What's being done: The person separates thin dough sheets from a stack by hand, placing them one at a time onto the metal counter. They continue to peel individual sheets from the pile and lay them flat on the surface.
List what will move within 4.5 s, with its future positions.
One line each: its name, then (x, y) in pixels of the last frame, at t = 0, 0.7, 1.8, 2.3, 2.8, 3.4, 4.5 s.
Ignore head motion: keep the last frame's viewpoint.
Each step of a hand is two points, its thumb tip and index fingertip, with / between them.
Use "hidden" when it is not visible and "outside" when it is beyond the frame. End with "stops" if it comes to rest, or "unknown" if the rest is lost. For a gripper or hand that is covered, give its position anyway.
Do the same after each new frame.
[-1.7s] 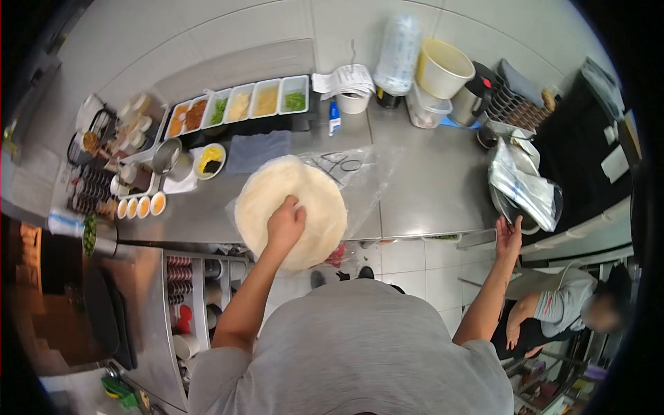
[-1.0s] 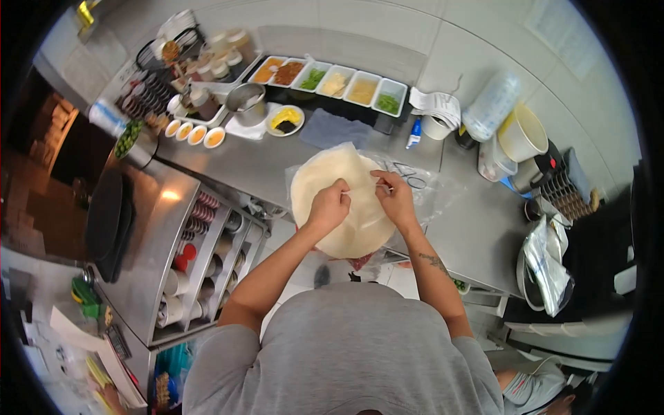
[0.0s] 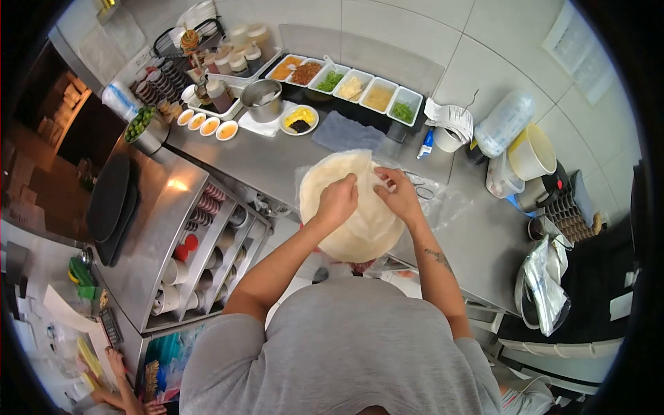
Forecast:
left hand: (354, 188)/(352, 186) (346, 185)/(346, 184) (346, 175)/(340, 171) (349, 168)/(345, 171) (347, 168)/(342, 166) (352, 175)/(348, 176) (355, 183)/(352, 175)
right hand: (381, 186)/(378, 174) (385, 184)/(384, 177) (363, 166)/(361, 160) (358, 165)/(361, 163) (363, 165)/(363, 171) (359, 165)/(362, 167) (366, 164)/(368, 165)

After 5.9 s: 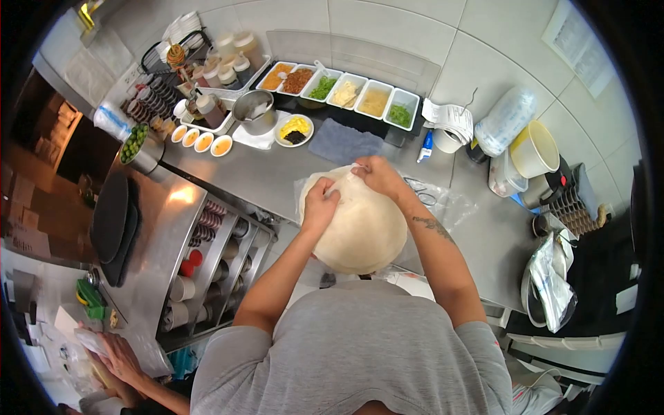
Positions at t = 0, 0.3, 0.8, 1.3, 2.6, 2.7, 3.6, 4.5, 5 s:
thin round dough sheet: (356, 222) (356, 222) (355, 224) (343, 217) (364, 225) (364, 224) (360, 227) (327, 282) (332, 278)
left hand: (336, 191)/(334, 189) (337, 190)/(331, 188) (327, 195)/(326, 193) (354, 172)/(357, 165) (388, 201)/(389, 197) (382, 203)/(383, 198) (357, 199)/(357, 196) (286, 268)/(281, 264) (289, 225)/(281, 222)
right hand: (354, 170)/(355, 166) (356, 173)/(355, 170) (362, 170)/(363, 166) (374, 196)/(370, 181) (394, 205)/(396, 197) (395, 204)/(396, 197) (396, 207)/(394, 199) (293, 242)/(297, 238) (311, 215)/(308, 209)

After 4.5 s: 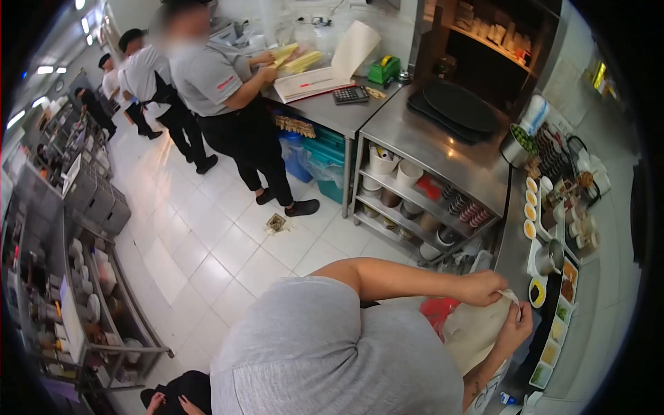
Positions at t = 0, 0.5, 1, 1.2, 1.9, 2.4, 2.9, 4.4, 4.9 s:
thin round dough sheet: (477, 328) (499, 333) (482, 344) (482, 352) (484, 356) (480, 348) (480, 349) (483, 346) (498, 309)
left hand: (497, 298)/(498, 293) (537, 303)/(540, 298) (483, 369)/(489, 370) (499, 361)/(501, 362) (490, 374)/(491, 373) (511, 331)/(509, 332) (501, 360)/(510, 356) (512, 313)/(509, 310) (514, 278)/(510, 276)
right hand: (516, 304)/(515, 306) (543, 317)/(545, 315) (476, 381)/(479, 379) (476, 389)/(477, 386) (477, 392)/(480, 396) (487, 384)/(484, 384) (497, 369)/(501, 368) (503, 376)/(499, 379) (499, 377)/(496, 381)

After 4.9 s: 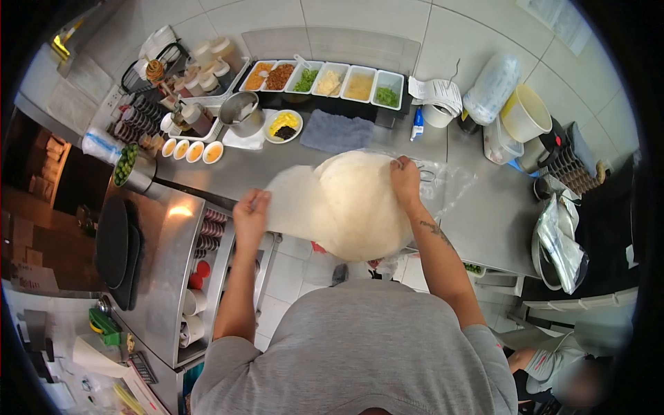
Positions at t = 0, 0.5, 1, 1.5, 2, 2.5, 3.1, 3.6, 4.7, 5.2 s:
thin round dough sheet: (309, 205) (317, 208) (498, 172) (493, 216) stops
thin round dough sheet: hidden hidden (379, 204) (379, 204) (379, 204) (375, 203) (362, 203) (358, 205) (359, 210) (361, 204)
clear plastic bag: (440, 187) (440, 187) (440, 187) (442, 180) (426, 176) stops
left hand: (267, 195)/(265, 199) (334, 202)/(330, 193) (503, 145)/(501, 140) (457, 208)/(462, 196) (448, 181)/(452, 168) (408, 245)/(403, 230) (331, 193)/(325, 176) (331, 194)/(326, 176) (328, 185)/(327, 176) (345, 224)/(350, 210)
right hand: (394, 162)/(398, 160) (351, 187)/(347, 148) (534, 179)/(527, 173) (497, 250)/(501, 229) (488, 211)/(493, 194) (439, 224)/(435, 219) (412, 226)/(418, 226) (411, 226)/(418, 228) (413, 211)/(414, 209) (409, 210)/(406, 205)

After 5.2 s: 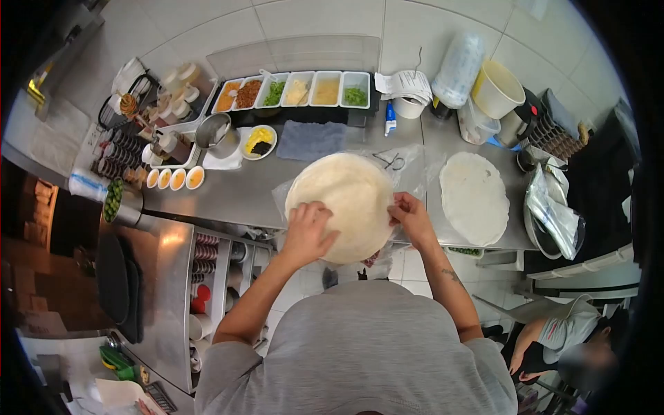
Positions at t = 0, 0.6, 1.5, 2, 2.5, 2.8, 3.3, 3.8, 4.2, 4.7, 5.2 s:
thin round dough sheet: (341, 207) (342, 207) (342, 207) (339, 207) (338, 206) (338, 203) (326, 182) (333, 209) stops
left hand: (330, 229)/(332, 215) (357, 175)/(350, 163) (317, 197)/(309, 186) (361, 200)/(363, 205) (364, 201)/(362, 200) (363, 215)/(358, 215) (350, 158)/(350, 162) (363, 202)/(360, 205) (364, 196)/(361, 201) stops
right hand: (392, 205)/(388, 201) (389, 194)/(376, 178) (389, 206)/(379, 197) (375, 209)/(374, 194) (379, 217)/(378, 198) (378, 217)/(377, 199) (351, 177)/(328, 178) (372, 208)/(367, 201) (370, 204)/(368, 200) (371, 200)/(368, 196) (374, 206)/(371, 198)

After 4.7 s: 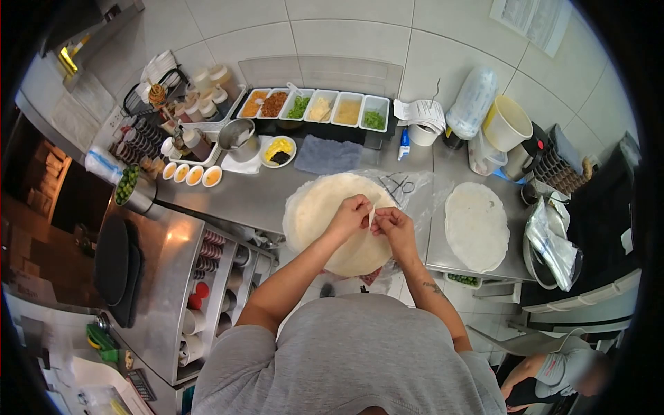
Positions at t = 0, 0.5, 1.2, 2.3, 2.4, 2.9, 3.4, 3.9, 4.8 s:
left hand: (371, 205)/(371, 211) (371, 209)/(370, 214) (369, 227)/(370, 230) (375, 211)/(372, 213) (376, 198)/(374, 202) (383, 210)/(377, 208) (370, 225)/(369, 227) (378, 225)/(380, 224) (385, 254)/(381, 248)
right hand: (379, 218)/(377, 213) (381, 223)/(379, 216) (383, 222)/(381, 217) (386, 208)/(382, 211) (389, 204)/(386, 207) (395, 211)/(394, 214) (387, 223)/(385, 221) (386, 231)/(383, 227) (403, 229)/(401, 224)

